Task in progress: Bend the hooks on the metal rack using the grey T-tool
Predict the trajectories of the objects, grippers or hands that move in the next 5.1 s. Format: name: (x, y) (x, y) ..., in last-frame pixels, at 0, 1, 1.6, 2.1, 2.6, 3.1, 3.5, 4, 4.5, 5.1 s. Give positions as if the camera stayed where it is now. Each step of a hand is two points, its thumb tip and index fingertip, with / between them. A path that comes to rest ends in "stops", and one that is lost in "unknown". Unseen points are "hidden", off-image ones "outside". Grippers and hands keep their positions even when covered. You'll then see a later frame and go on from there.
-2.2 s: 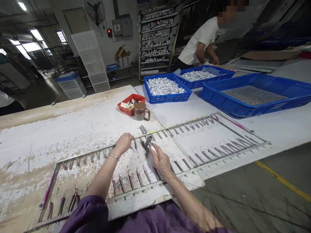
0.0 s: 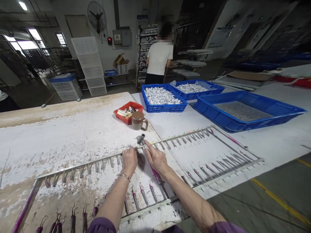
grey T-shaped hammer tool with white handle: (143, 142) (141, 146) (141, 148) (143, 143) (145, 142) (143, 146) (144, 141) (146, 141) (145, 141) (142, 148)

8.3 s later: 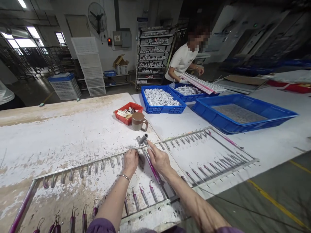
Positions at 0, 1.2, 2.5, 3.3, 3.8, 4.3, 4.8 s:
grey T-shaped hammer tool with white handle: (145, 142) (168, 161) (163, 162) (143, 140) (142, 146) (144, 142) (143, 146)
left hand: (135, 153)/(137, 154) (130, 146)/(131, 149) (137, 148)/(138, 149) (135, 151)/(136, 152) stops
right hand: (148, 151)/(146, 143) (171, 170)/(170, 162) (167, 170)/(165, 163) (146, 148)/(144, 140) stops

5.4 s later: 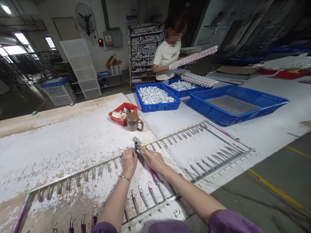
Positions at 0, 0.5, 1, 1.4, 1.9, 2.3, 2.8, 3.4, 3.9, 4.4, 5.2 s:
grey T-shaped hammer tool with white handle: (139, 148) (144, 139) (141, 146) (145, 147) (144, 142) (140, 145) (140, 143) (139, 148) (141, 139) (139, 147) (141, 141)
right hand: (143, 151)/(140, 143) (147, 148)/(145, 139) (144, 152)/(141, 145) (150, 153)/(147, 146) (147, 150)/(144, 141) (145, 151)/(141, 144) (145, 150)/(141, 143) (144, 152)/(140, 145) (145, 149)/(142, 141) stops

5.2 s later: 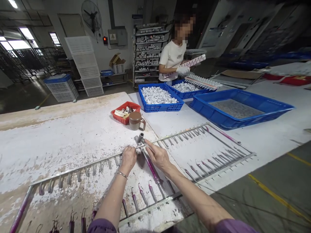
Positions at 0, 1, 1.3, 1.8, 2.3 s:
grey T-shaped hammer tool with white handle: (142, 140) (142, 140) (143, 139) (141, 142) (140, 146)

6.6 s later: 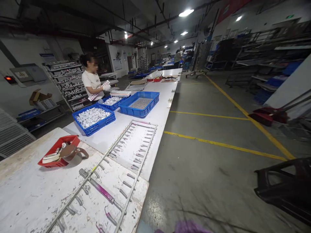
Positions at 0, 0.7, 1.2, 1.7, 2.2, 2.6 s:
metal rack with purple hooks: (101, 190) (101, 190) (104, 198) (106, 207) (99, 220) (98, 232)

